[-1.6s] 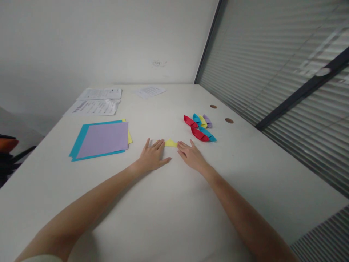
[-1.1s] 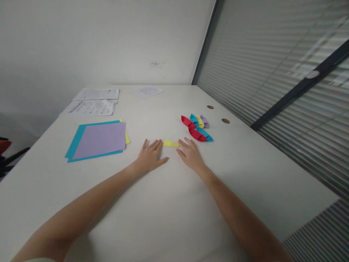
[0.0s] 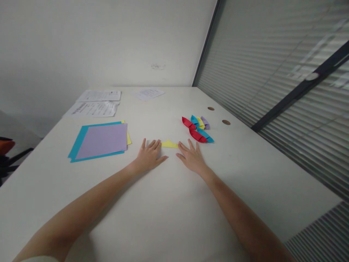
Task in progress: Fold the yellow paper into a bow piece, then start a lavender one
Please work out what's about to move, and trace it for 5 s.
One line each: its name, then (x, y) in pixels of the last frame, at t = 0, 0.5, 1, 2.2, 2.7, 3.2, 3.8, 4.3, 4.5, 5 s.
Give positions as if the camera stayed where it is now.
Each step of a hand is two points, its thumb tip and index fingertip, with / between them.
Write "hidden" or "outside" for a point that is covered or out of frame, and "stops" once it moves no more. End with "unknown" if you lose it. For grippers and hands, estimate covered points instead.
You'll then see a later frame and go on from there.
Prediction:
left hand: (167, 156)/(163, 143) (166, 156)/(161, 143) (162, 151)/(164, 148) (163, 151)/(163, 149) (166, 148)/(166, 142) (169, 151)/(171, 149) (167, 145)/(167, 146) (166, 145)/(166, 145) (166, 144)/(166, 143) (166, 145)/(166, 139)
right hand: (177, 154)/(177, 144) (177, 154)/(178, 144) (179, 150)/(177, 148) (178, 151)/(178, 150) (178, 150)/(176, 151) (173, 151)/(172, 147) (178, 147)/(177, 149) (180, 144)/(179, 147) (183, 143)/(180, 148) (184, 142)/(183, 151)

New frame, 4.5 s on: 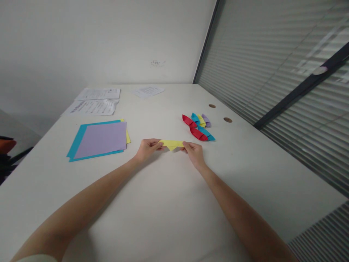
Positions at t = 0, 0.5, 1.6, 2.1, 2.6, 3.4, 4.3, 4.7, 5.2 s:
folded yellow origami paper: (172, 145) (171, 144) (170, 149) (170, 149) (169, 149) (169, 152) (169, 154) stops
left hand: (165, 143)/(165, 142) (165, 145)/(166, 138) (163, 149)/(165, 145) (164, 151)/(167, 148) (164, 149)/(166, 149) (167, 152)/(167, 153) (169, 155)/(170, 153) (171, 159)/(168, 154) (170, 159)/(168, 154)
right hand: (182, 142)/(180, 147) (184, 141)/(183, 150) (176, 149)/(175, 150) (176, 150)/(174, 149) (176, 151)/(173, 148) (176, 150)/(172, 149) (174, 152)/(169, 150) (172, 155)/(168, 152) (171, 156)/(167, 152)

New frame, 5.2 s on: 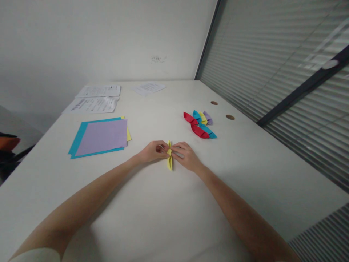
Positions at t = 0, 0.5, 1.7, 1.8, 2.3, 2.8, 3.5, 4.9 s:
folded yellow origami paper: (170, 154) (171, 154) (169, 151) (169, 151) (170, 150) (170, 150) (170, 150) (168, 145)
left hand: (170, 157)/(168, 152) (171, 157)/(169, 153) (166, 149)/(167, 150) (166, 149)/(167, 150) (166, 149)/(169, 149) (166, 149)/(173, 148) (166, 149)/(171, 148) (162, 143)/(165, 144)
right hand: (172, 154)/(168, 150) (171, 154)/(168, 150) (172, 151)/(171, 150) (172, 151)/(171, 150) (174, 148)/(172, 149) (174, 149)/(170, 149) (174, 149)/(170, 149) (173, 145)/(171, 146)

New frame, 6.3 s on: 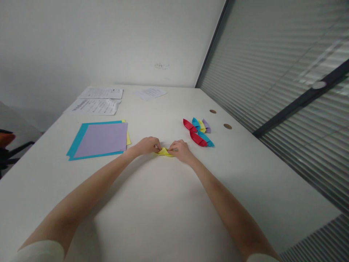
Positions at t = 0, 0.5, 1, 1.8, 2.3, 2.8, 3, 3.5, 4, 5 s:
folded yellow origami paper: (164, 152) (164, 153) (164, 153) (163, 153) (164, 154) (163, 151) (164, 146) (163, 147) (161, 148) (164, 144)
left hand: (157, 150)/(160, 152) (157, 152)/(159, 152) (157, 152)/(159, 152) (158, 153)/(159, 152) (158, 153)/(159, 153) (159, 151)/(158, 148) (160, 147)/(159, 143) (162, 145)/(162, 142) (164, 150)/(161, 145) (162, 149)/(165, 139)
right hand: (167, 151)/(167, 152) (167, 153)/(167, 152) (167, 154)/(168, 152) (168, 155)/(168, 153) (167, 155)/(167, 154) (168, 153)/(168, 152) (168, 148)/(168, 147) (166, 150)/(162, 142) (168, 148)/(162, 146) (165, 149)/(165, 138)

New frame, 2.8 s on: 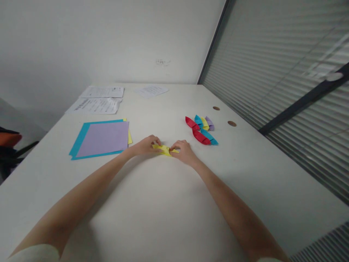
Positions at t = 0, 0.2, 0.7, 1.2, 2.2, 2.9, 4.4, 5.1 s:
folded yellow origami paper: (165, 150) (165, 144) (164, 146) (163, 147) (165, 143) (164, 141) (166, 142) (163, 149)
left hand: (161, 151)/(160, 147) (162, 146)/(161, 142) (164, 144)/(164, 141) (165, 149)/(163, 144) (163, 148)/(167, 138) (164, 149)/(166, 138) (163, 139)/(161, 136) (155, 147)/(163, 149)
right hand: (170, 152)/(170, 151) (170, 147)/(170, 146) (167, 149)/(164, 141) (169, 147)/(163, 145) (166, 148)/(167, 137) (165, 147)/(169, 137) (172, 145)/(170, 139) (169, 146)/(169, 148)

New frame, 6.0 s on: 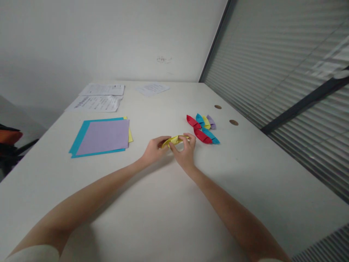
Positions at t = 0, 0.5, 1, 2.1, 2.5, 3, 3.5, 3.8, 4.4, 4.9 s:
folded yellow origami paper: (173, 140) (172, 143) (171, 143) (165, 151) stops
left hand: (170, 145)/(172, 139) (175, 145)/(173, 143) (173, 143)/(173, 143) (160, 150)/(161, 150) (160, 152)/(161, 151) stops
right hand: (171, 144)/(176, 139) (168, 147)/(173, 142) (168, 147)/(173, 139) (170, 152)/(169, 149) (170, 154)/(169, 150) stops

